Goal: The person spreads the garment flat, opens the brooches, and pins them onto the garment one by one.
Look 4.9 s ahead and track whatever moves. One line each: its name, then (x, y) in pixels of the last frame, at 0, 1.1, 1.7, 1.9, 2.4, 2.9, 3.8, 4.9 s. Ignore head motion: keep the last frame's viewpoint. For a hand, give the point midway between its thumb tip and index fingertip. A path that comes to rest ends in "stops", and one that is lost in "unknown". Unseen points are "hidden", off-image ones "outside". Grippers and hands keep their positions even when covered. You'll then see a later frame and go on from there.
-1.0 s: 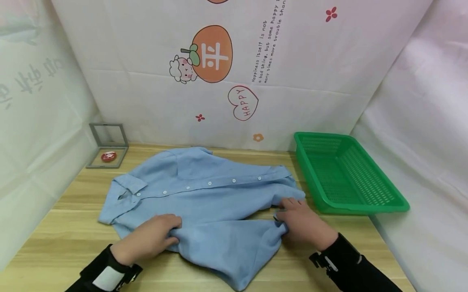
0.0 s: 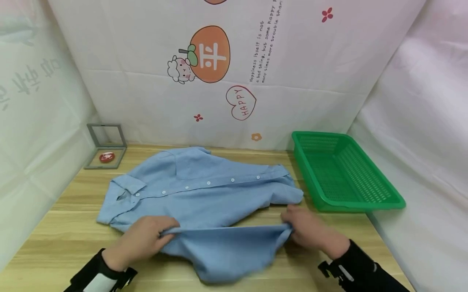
light blue button-up shirt: (203, 204) (202, 206) (200, 214) (200, 214) (200, 213) (201, 213) (203, 214) (205, 212)
left hand: (183, 237) (173, 249) (159, 285) (168, 263) (162, 247) (189, 252) (208, 260) (189, 233)
right hand: (294, 230) (301, 232) (311, 267) (298, 245) (288, 198) (295, 172) (311, 157) (299, 211)

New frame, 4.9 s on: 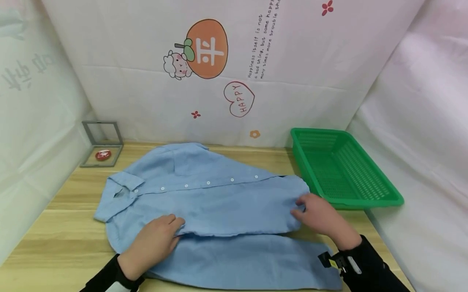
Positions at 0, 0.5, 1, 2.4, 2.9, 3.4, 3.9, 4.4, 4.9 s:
light blue button-up shirt: (203, 211) (205, 212) (204, 214) (203, 214) (202, 214) (199, 218) (198, 218) (197, 221) (202, 225)
left hand: (187, 232) (171, 239) (161, 238) (176, 199) (176, 199) (175, 201) (174, 184) (177, 201) (182, 195)
right hand: (298, 209) (305, 229) (298, 236) (260, 184) (260, 174) unknown

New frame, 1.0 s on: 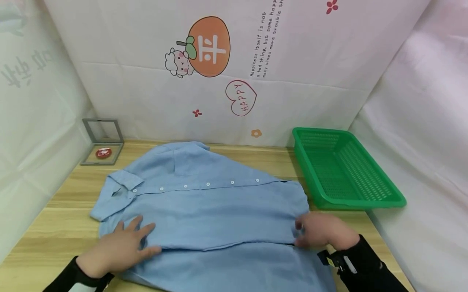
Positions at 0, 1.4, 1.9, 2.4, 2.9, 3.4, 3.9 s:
light blue button-up shirt: (205, 214) (204, 214) (203, 213) (200, 217) (199, 218) (198, 220) (203, 225)
left hand: (162, 237) (177, 198) (177, 198) (175, 200) (175, 183) (178, 200) (183, 194)
right hand: (300, 236) (262, 184) (262, 174) unknown

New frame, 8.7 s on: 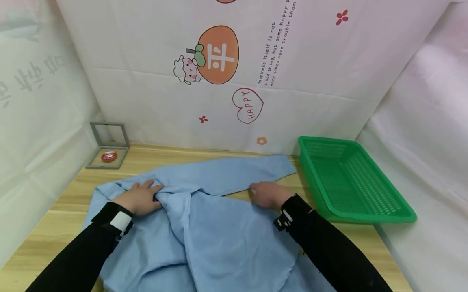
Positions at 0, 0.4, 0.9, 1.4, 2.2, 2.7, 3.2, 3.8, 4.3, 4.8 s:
light blue button-up shirt: (203, 225) (203, 222) (203, 222) (202, 222) (205, 220) (207, 222) (206, 219) (206, 218) stops
left hand: (168, 195) (171, 189) (170, 188) (160, 188) (140, 207) (192, 200) (185, 171) (178, 187) (179, 150) (180, 171)
right hand: (256, 190) (256, 201) (273, 270) (254, 289) (315, 168) (296, 195) (300, 165) (287, 160) (278, 150) (263, 179)

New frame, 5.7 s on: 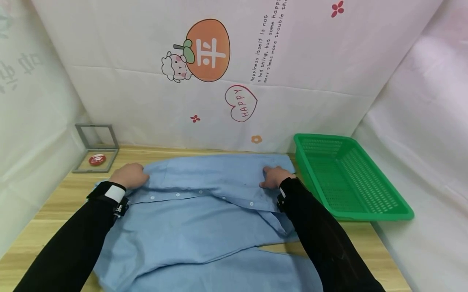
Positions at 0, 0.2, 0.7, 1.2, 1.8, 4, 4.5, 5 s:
left hand: (148, 174) (142, 174) (147, 169) (173, 180) (172, 190) unknown
right hand: (267, 176) (268, 176) (267, 175) (266, 173) (261, 187) unknown

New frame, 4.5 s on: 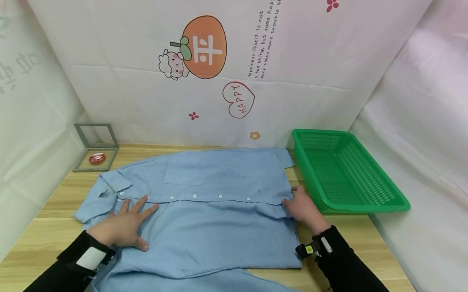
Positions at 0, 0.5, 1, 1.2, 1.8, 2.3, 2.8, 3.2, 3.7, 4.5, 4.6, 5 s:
right hand: (293, 194) (295, 186) (284, 215) (281, 233) (265, 270) (277, 239) (288, 232) (300, 233) (297, 272) (298, 277) (296, 278) (305, 271)

